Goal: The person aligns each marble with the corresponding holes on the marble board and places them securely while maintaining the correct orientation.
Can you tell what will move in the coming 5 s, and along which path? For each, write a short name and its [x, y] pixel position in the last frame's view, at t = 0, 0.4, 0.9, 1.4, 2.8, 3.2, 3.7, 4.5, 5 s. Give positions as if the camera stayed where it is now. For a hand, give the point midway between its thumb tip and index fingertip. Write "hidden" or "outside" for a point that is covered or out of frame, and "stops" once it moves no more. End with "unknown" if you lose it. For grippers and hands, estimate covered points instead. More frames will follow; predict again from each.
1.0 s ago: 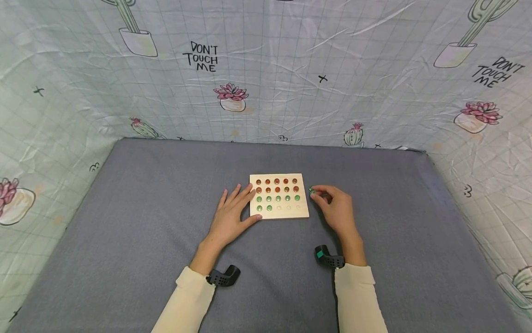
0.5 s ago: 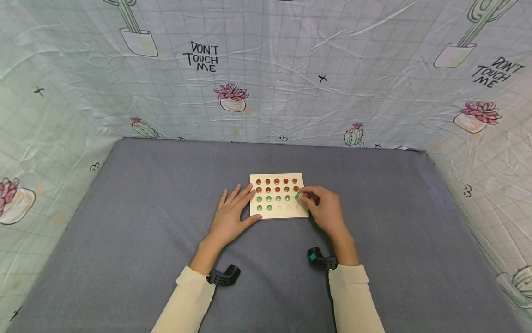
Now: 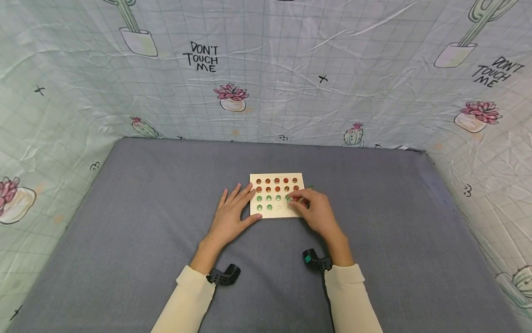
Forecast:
green glass marble: [289, 199] [283, 203] [280, 207] stops
right hand: [288, 201] [280, 205] [277, 208] [278, 207] [279, 206] [288, 201] [306, 194] [310, 194] [310, 195]

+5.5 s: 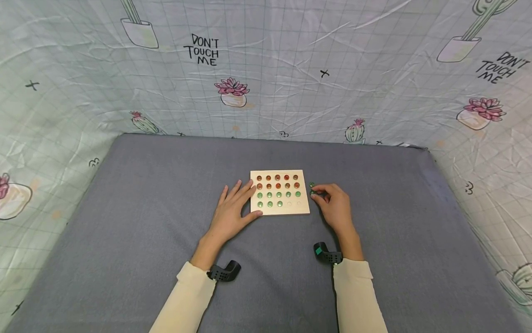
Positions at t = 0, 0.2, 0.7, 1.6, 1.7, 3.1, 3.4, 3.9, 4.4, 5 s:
green glass marble: [313, 192] [312, 192] [304, 192] [295, 197] [295, 198] [289, 202] stops
right hand: [311, 193] [310, 193] [303, 193] [293, 200] [293, 200] [286, 204] [289, 202] [301, 191] [308, 187] [309, 186]

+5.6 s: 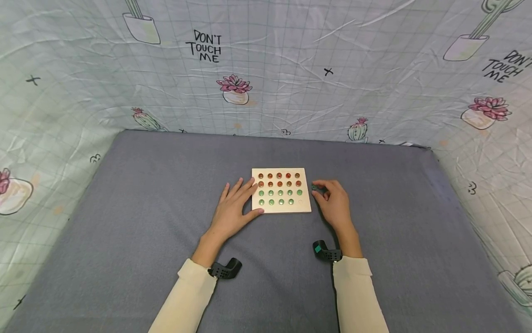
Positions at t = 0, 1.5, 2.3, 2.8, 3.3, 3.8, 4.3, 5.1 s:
green glass marble: [314, 187] [312, 190] [304, 199] stops
right hand: [312, 188] [309, 190] [301, 201] stops

